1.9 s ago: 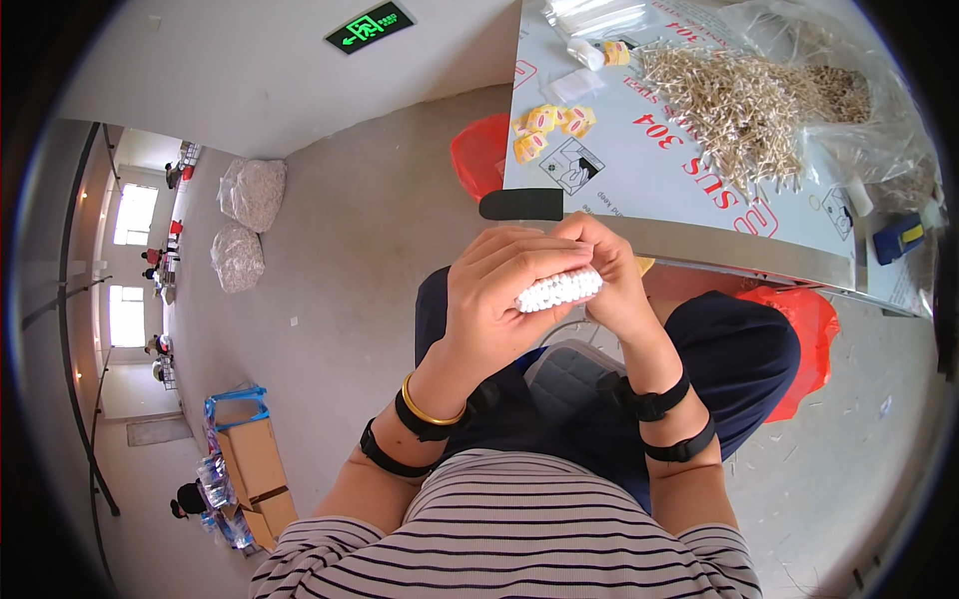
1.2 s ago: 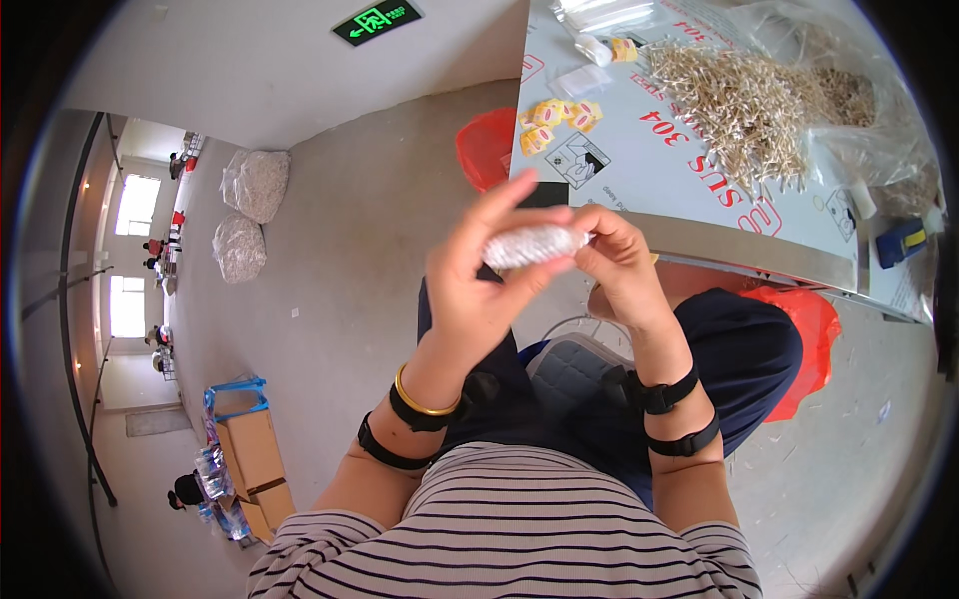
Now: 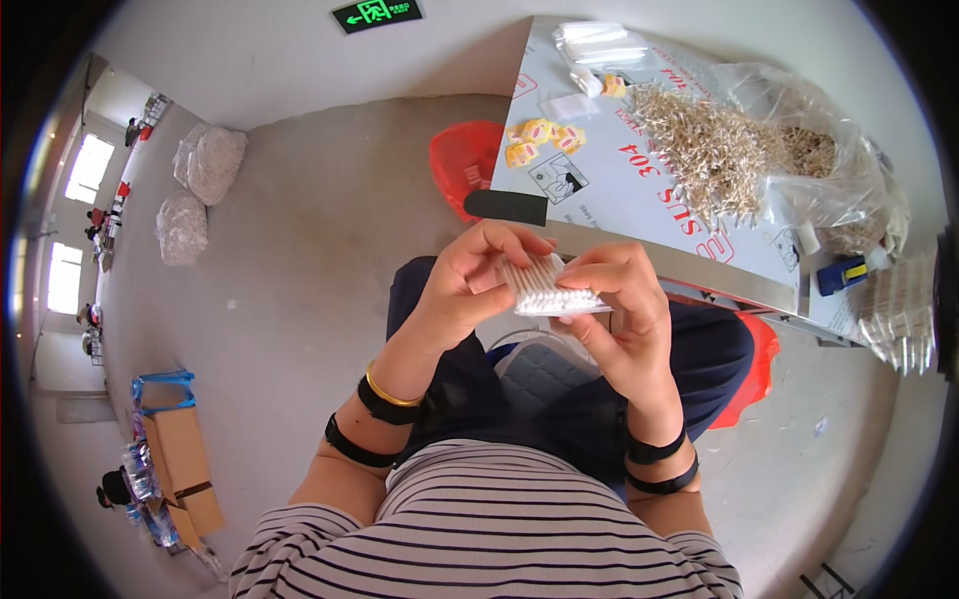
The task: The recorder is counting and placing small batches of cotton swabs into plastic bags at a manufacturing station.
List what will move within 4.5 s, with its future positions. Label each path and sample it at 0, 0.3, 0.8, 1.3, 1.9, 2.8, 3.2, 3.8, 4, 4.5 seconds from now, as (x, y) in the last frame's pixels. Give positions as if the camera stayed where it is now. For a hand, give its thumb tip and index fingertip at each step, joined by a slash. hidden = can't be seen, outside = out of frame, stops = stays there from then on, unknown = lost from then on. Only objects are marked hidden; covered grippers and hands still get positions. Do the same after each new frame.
filled packet of cotton swabs: (548, 288) (538, 290) (454, 194) hidden hidden hidden hidden hidden hidden hidden
small empty clear plastic bag: hidden hidden hidden hidden hidden hidden (564, 114) (589, 111) (573, 160) (559, 217)
left hand: (520, 294)/(513, 262) (528, 303)/(530, 264) (457, 192)/(468, 202) (451, 227)/(458, 229) (473, 224)/(479, 223) (599, 222)/(603, 195) (602, 225)/(606, 196) (585, 178)/(586, 170) (570, 154)/(584, 157) (554, 201)/(567, 202)
right hand: (558, 319)/(563, 283) (542, 316)/(545, 278) (584, 289)/(582, 273) (685, 217)/(679, 213) (856, 262)/(848, 250) (679, 172)/(692, 146) (578, 124)/(572, 116) (591, 117)/(599, 117) (579, 164)/(583, 159) (586, 223)/(583, 221)

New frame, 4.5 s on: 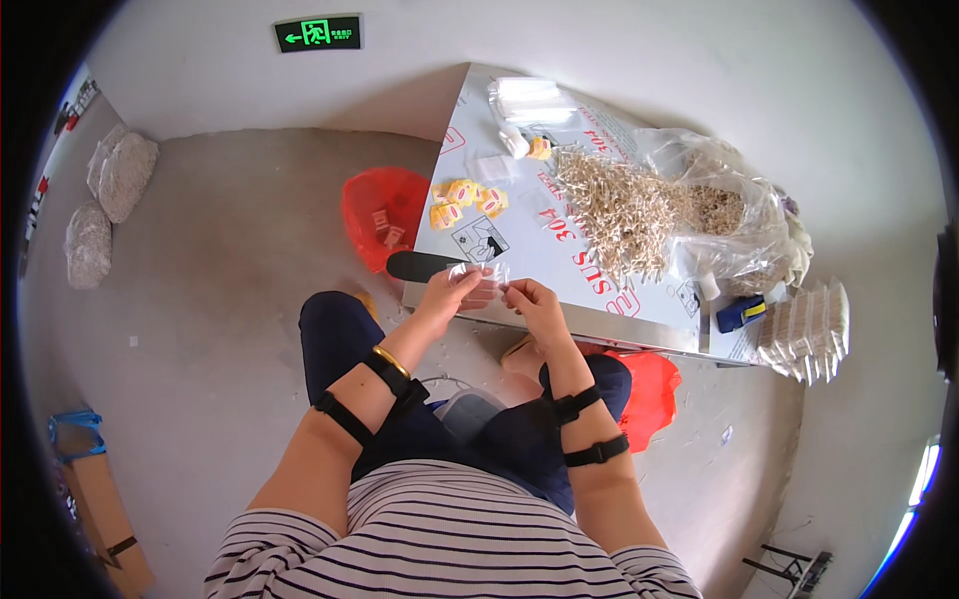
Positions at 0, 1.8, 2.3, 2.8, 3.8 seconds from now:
small empty clear plastic bag: (479, 283) (455, 315) (443, 313) (406, 290) (400, 267)
left hand: (477, 269)/(487, 268) (444, 316)/(435, 280) (450, 336)/(462, 290) (410, 306)/(416, 267) (401, 289)/(416, 249)
right hand: (505, 289)/(501, 287) (491, 325)/(488, 320) (455, 324)/(442, 320) (441, 315)/(431, 305) (456, 330)/(445, 328)

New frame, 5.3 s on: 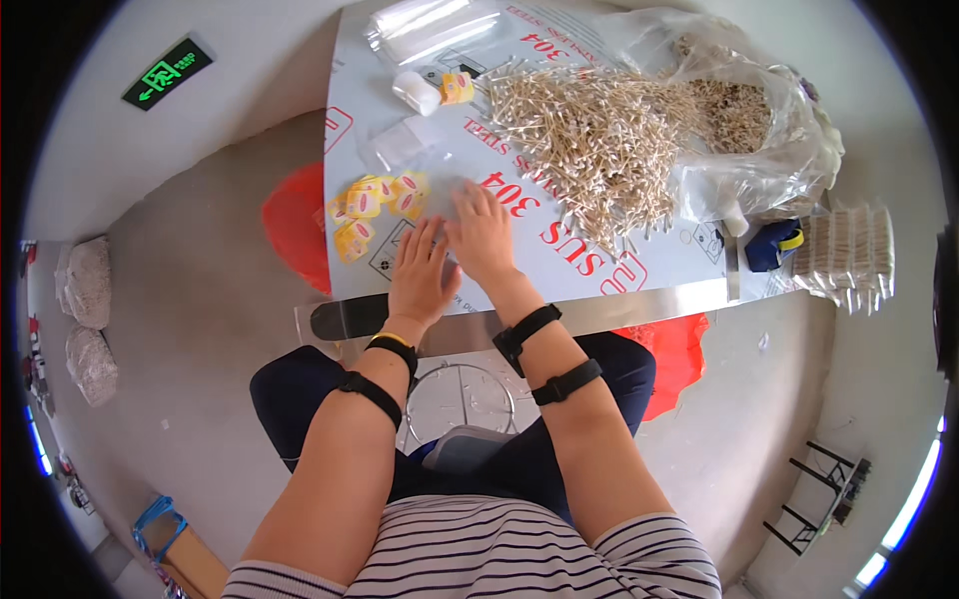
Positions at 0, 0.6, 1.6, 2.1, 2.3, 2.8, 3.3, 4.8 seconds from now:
small bunch of cotton swabs: hidden (545, 206) (483, 229) (484, 229) (478, 230) (476, 226) (476, 226) (486, 236)
right hand: (450, 222)/(463, 189) (507, 253)/(537, 212) (478, 349)/(473, 311) (494, 257)/(499, 248) (484, 201)/(491, 189) (461, 140)/(468, 131) (546, 243)/(546, 227) (525, 271)/(530, 246)

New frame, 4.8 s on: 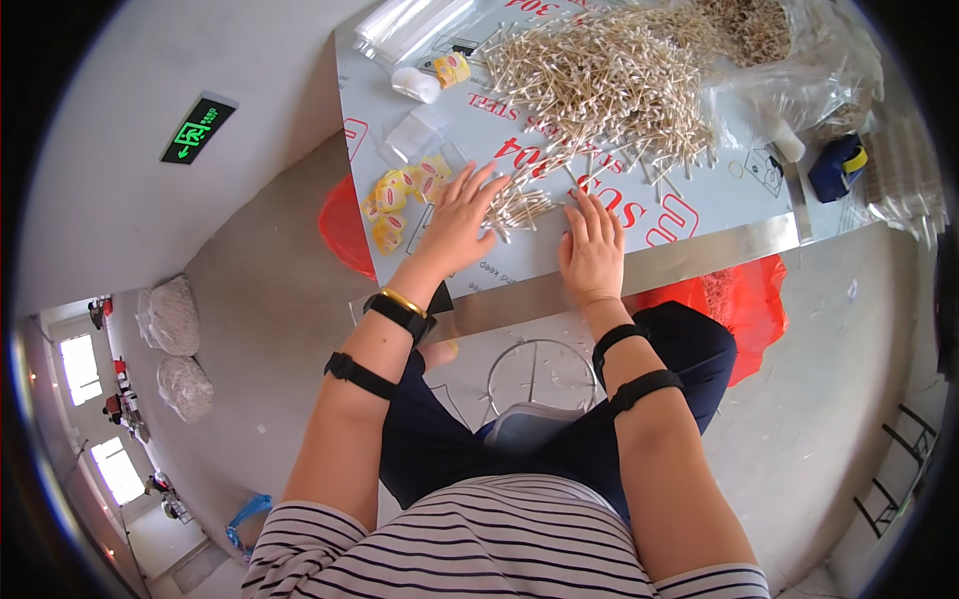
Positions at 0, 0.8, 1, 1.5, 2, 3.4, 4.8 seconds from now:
small bunch of cotton swabs: (517, 205) (522, 203) (516, 206) (521, 206) (537, 202) (528, 211) (514, 212)
left hand: (489, 224)/(505, 178) (492, 217)/(485, 183) (500, 256)/(471, 212) (480, 234)/(485, 209) (543, 241)/(520, 188) (519, 241)/(493, 189) (366, 329)/(323, 295)
right hand: (569, 234)/(570, 207) (568, 235)/(569, 207) (568, 235)/(568, 207) (568, 235)/(569, 206) (568, 234)/(569, 205) (572, 235)/(573, 207) (575, 288)/(584, 255)

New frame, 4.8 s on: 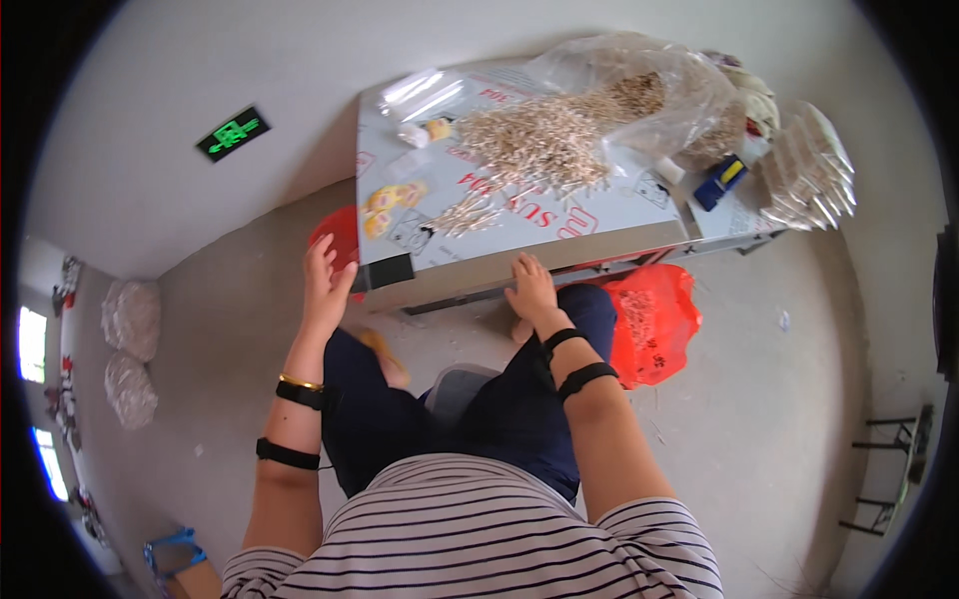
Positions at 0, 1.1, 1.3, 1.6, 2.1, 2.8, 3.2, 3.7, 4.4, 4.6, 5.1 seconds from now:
single wooden cotton swab: hidden hidden hidden hidden hidden hidden (442, 227) (457, 252) (460, 263) (455, 251) (443, 246)
left hand: (351, 264)/(328, 234) (390, 278)/(391, 260) (410, 268)/(412, 252) (413, 251)/(419, 234) (430, 247)/(423, 236) (430, 238)/(426, 234) (430, 231)/(424, 226) (447, 259)/(439, 252) (449, 271)/(442, 264) (445, 258)/(437, 253) (437, 252)/(439, 245)
right hand: (506, 288)/(513, 262) (509, 305)/(513, 276) (518, 311)/(520, 277) (519, 282)/(515, 261) (492, 240)/(487, 224) (491, 237)/(487, 226) (452, 232)/(454, 225) (468, 258)/(472, 255) (470, 268)/(476, 266) (464, 257)/(468, 255) (485, 216)/(484, 212)

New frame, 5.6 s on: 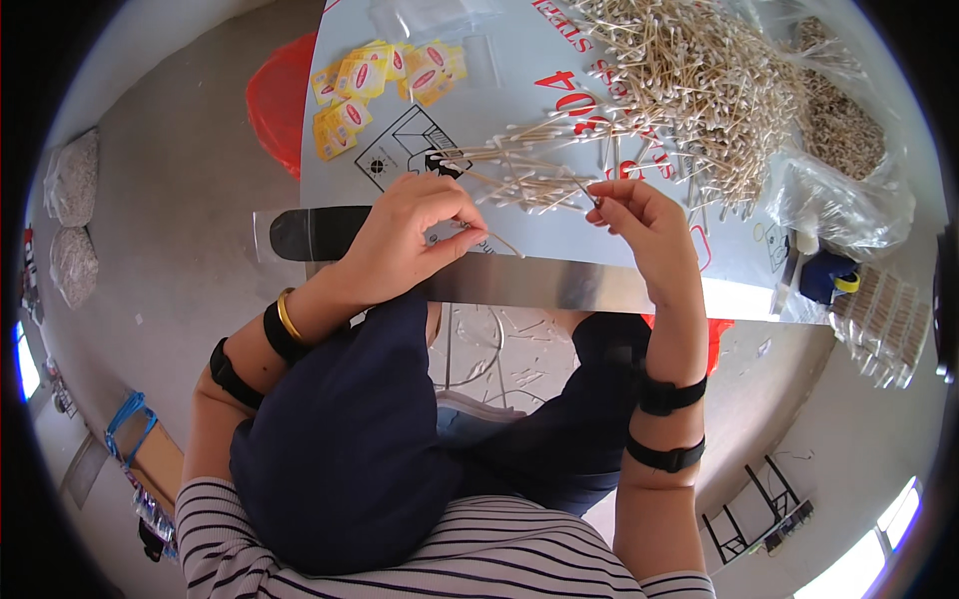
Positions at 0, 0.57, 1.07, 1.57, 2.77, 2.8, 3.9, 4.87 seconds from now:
single wooden cotton swab: (498, 240) (532, 316) (529, 345) (527, 331) hidden hidden hidden hidden
single wooden cotton swab: (586, 192) (535, 267) (526, 301) (536, 286) hidden hidden hidden hidden
left hand: (475, 236)/(471, 230) (498, 301)/(506, 287) (493, 322)/(503, 313) (495, 315)/(500, 307) (450, 176)/(469, 144) (448, 174)/(468, 142) (462, 159)/(463, 149) (501, 207)/(506, 179)
right hand: (601, 200)/(592, 193) (560, 272)/(546, 260) (540, 307)/(539, 299) (544, 306)/(543, 297) (638, 270)/(643, 263) (614, 254)/(618, 246) (575, 188)/(574, 178) (581, 199)/(583, 186)

